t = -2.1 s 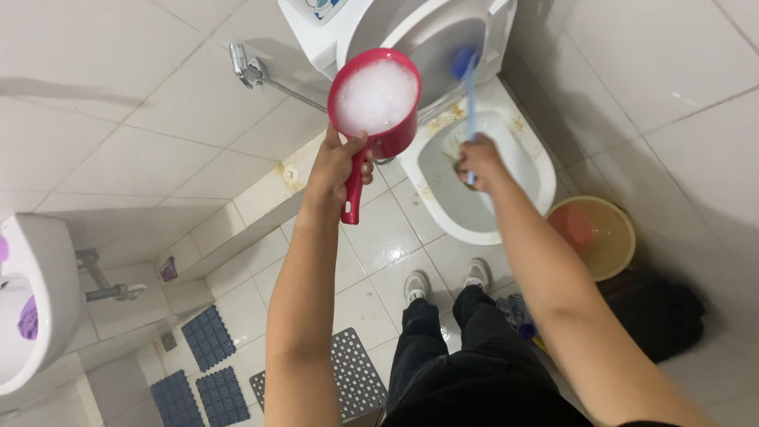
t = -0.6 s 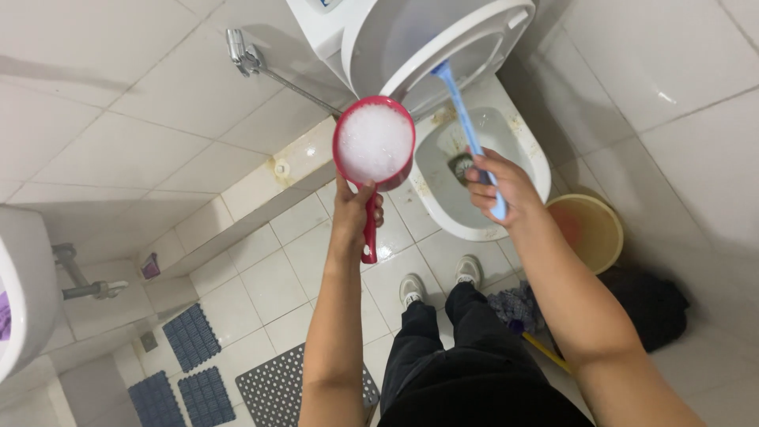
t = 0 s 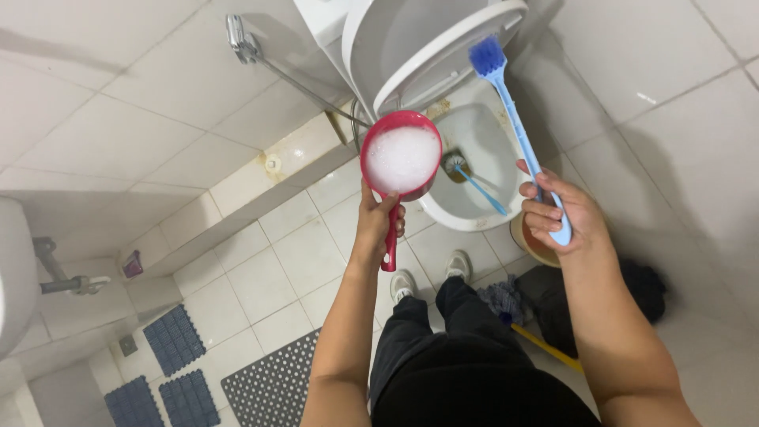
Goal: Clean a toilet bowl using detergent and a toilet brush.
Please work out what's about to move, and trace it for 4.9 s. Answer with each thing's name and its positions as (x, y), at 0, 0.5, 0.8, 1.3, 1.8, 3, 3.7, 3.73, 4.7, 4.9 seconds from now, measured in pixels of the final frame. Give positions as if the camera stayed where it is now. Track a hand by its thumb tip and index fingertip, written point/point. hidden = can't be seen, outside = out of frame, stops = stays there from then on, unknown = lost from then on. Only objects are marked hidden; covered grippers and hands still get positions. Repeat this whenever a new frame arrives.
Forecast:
red plastic mug: (401, 158) (391, 190) (398, 207) (405, 204) (412, 205) (433, 111) (454, 17) (458, 12) (387, 76) (365, 130)
light blue toilet brush with dark blue bristles: (521, 136) (515, 153) (533, 173) (540, 208) (540, 216) (490, 96) (493, 95) (494, 95) (423, 144) (474, 108)
white toilet seat: (445, 53) (476, 79) (501, 130) (503, 142) (495, 144) (496, 135) stops
left hand: (397, 193)/(378, 167) (389, 230)/(361, 205) (393, 244)/(367, 216) (400, 242)/(370, 215) (406, 241)/(380, 214) (431, 139)/(408, 113) (445, 52)/(423, 24) (449, 46)/(427, 17) (392, 111)/(357, 94) (370, 165)/(334, 151)
right hand: (543, 177)/(522, 168) (512, 200)/(515, 181) (529, 213)/(531, 197) (538, 229)/(539, 227) (525, 241)/(530, 228) (482, 145)/(492, 120) (473, 139)/(491, 114) (473, 139)/(492, 114) (426, 189)/(437, 162) (470, 160)/(487, 134)

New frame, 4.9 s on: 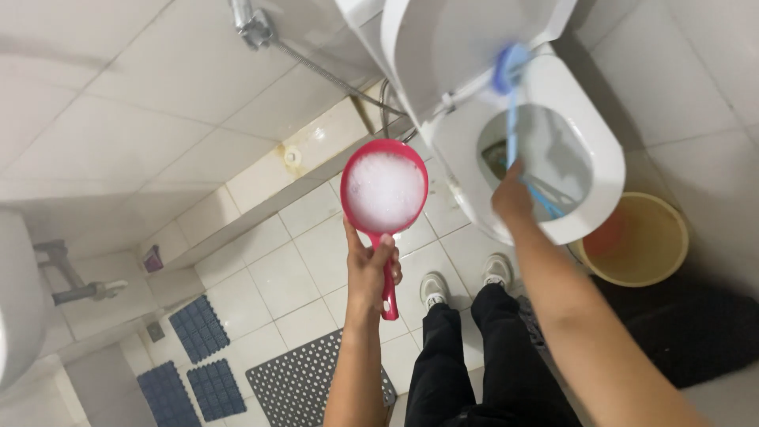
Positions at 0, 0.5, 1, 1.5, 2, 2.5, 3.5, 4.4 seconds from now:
red plastic mug: (384, 189) (366, 243) (365, 257) (374, 248) (411, 256) (455, 237) (476, 227) (494, 151)
light blue toilet brush with dark blue bristles: (512, 128) (442, 164) (432, 174) (457, 154) (627, 49) (622, 54) (623, 114) (549, 162)
left hand: (390, 236)/(348, 209) (370, 292)/(331, 265) (369, 303)/(333, 269) (388, 296)/(372, 275) (427, 298)/(408, 284) (471, 288)/(450, 278) (491, 282)/(481, 289) (496, 203)/(484, 215)
right hand: (504, 189)/(526, 160) (439, 221)/(455, 190) (433, 234)/(442, 192) (468, 223)/(473, 182) (622, 124)/(615, 107) (628, 143)/(611, 118) (631, 158)/(622, 164) (558, 217)/(561, 214)

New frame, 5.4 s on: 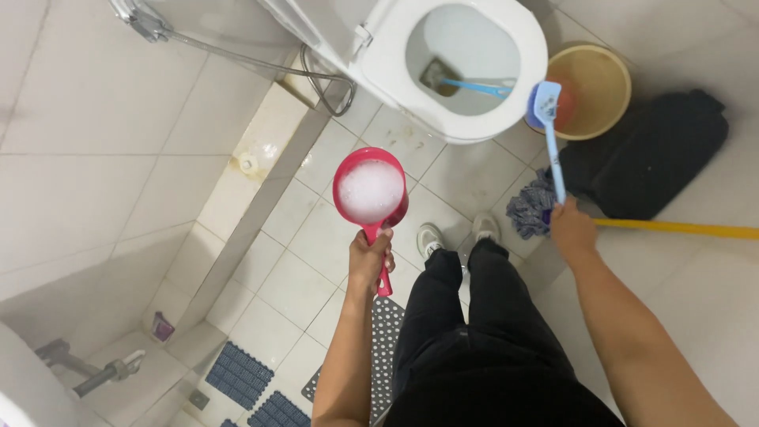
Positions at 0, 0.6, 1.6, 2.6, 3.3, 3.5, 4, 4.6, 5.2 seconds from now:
red plastic mug: (370, 189) (389, 186) (423, 146) (497, 31) (383, 164) (372, 195) (363, 208) (348, 178) (358, 172)
light blue toilet brush with dark blue bristles: (554, 154) (472, 173) (540, 73) (545, 82) (559, 173) (553, 186) (529, 201) (529, 155) (482, 133)
left hand: (390, 231)/(383, 236) (406, 230)/(398, 236) (441, 193)/(432, 200) (501, 81)/(489, 93) (399, 206)/(395, 214) (386, 233)/(384, 239) (374, 248)/(371, 255) (356, 223)/(354, 230) (366, 209)/(364, 218)
right hand: (551, 208)/(558, 209) (496, 217)/(502, 214) (559, 128)/(568, 121) (572, 133)/(577, 124) (557, 200)/(557, 205) (549, 216)/(553, 222) (525, 222)/(525, 227) (506, 179)/(506, 180) (444, 161)/(457, 159)

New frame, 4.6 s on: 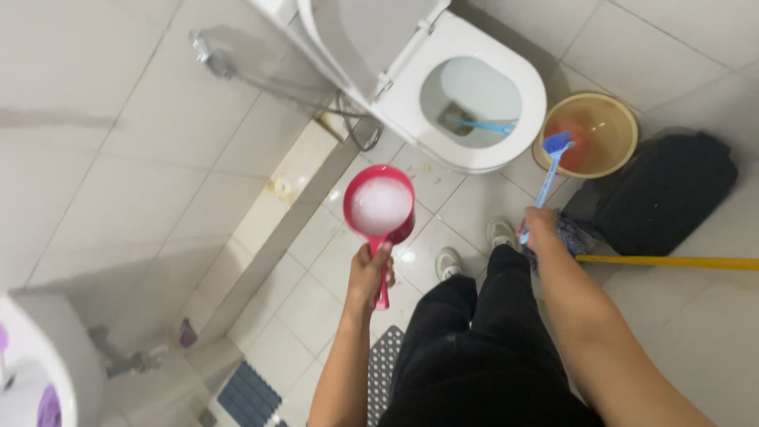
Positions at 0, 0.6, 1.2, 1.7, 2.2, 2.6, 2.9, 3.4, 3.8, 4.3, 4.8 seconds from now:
red plastic mug: (379, 204) (387, 200) (376, 194) (342, 202) (318, 208) (317, 196) (319, 190) (286, 173) (273, 147) (265, 69) (246, 86)
light blue toilet brush with dark blue bristles: (546, 187) (499, 168) (518, 164) (426, 69) outside (435, 28) (440, 12) (367, 118) (347, 97) (336, 102) (337, 50)
white toilet seat: (467, 100) (467, 100) (457, 87) (397, 38) (344, 24) (359, 36) stops
left hand: (386, 244)/(384, 250) (394, 232)/(392, 241) (383, 235)/(382, 243) (355, 244)/(355, 250) (338, 249)/(339, 255) (338, 237)/(339, 242) (341, 234)/(344, 240) (309, 215)/(312, 222) (288, 172)/(290, 181) (279, 73)/(277, 81) (257, 92)/(258, 106)
right hand: (524, 209)/(524, 210) (464, 194)/(477, 192) (502, 196)/(504, 196) (423, 117)/(423, 113) (358, 8)/(369, 10) (437, 41)/(447, 42) (462, 23)/(461, 35) (385, 131)/(381, 138) (364, 92)/(361, 96) (342, 68)/(346, 71) (352, 14)/(347, 30)

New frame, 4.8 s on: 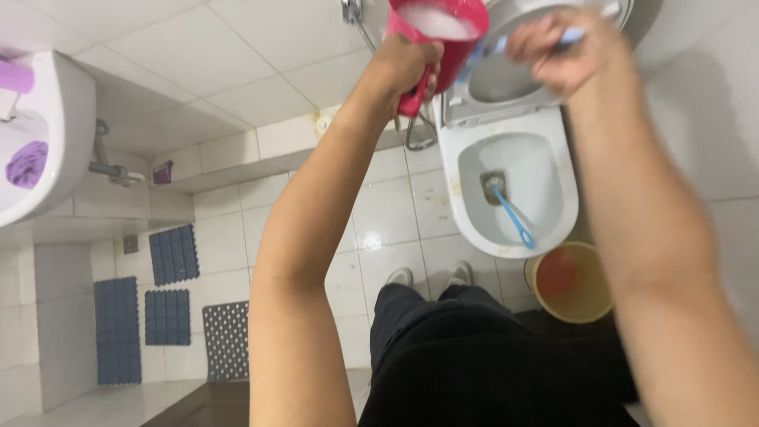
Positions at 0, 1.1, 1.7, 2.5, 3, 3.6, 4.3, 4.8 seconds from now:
red plastic mug: (438, 36) (507, 7) outside outside outside (437, 150) (425, 183) (415, 190)
light blue toilet brush with dark blue bristles: (510, 45) (625, 70) (609, 33) (579, 57) (527, 109) (555, 114) (499, 124) (508, 121)
left hand: (441, 46)/(435, 58) (506, 17)/(504, 23) outside outside (560, 14)/(550, 27) (441, 195)/(438, 200) (432, 233)/(432, 230) (420, 232)/(421, 235)
right hand: (547, 24)/(529, 33) (605, 148)/(621, 124) (571, 114)/(594, 90) (543, 80)/(548, 82) (515, 127)/(521, 128) (527, 132)/(532, 135) (469, 150)/(483, 146) (480, 143)/(492, 137)

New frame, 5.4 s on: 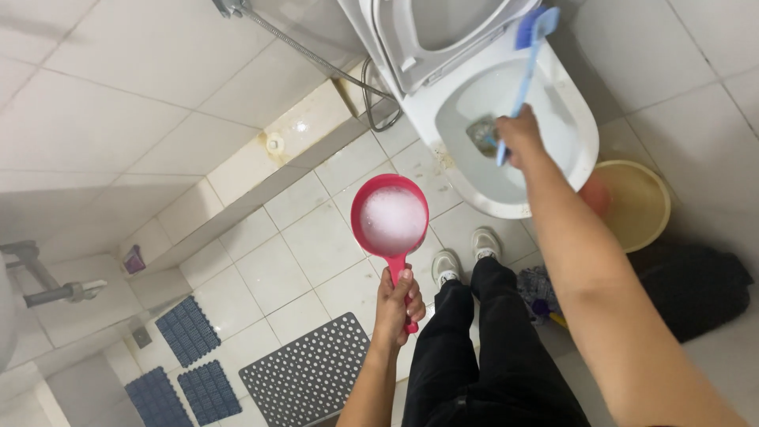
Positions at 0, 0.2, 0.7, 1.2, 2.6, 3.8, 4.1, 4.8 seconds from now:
red plastic mug: (390, 216) (389, 216) (393, 213) (389, 212) (428, 201) (434, 168) (436, 169) (447, 130)
light blue toilet brush with dark blue bristles: (524, 85) (483, 122) (500, 130) (473, 136) (525, 197) (488, 151) (521, 175) (468, 155)
left hand: (407, 271)/(408, 272) (408, 268)/(409, 270) (411, 265)/(413, 267) (404, 261)/(405, 260) (424, 242)/(427, 248) (432, 216)/(429, 219) (433, 214)/(428, 217) (445, 172)/(439, 176)
right hand: (498, 120)/(508, 111) (469, 163)/(480, 141) (474, 176)/(488, 159) (472, 196)/(488, 167) (533, 248)/(542, 227) (519, 187)/(515, 167) (537, 216)/(541, 198) (480, 196)/(485, 179)

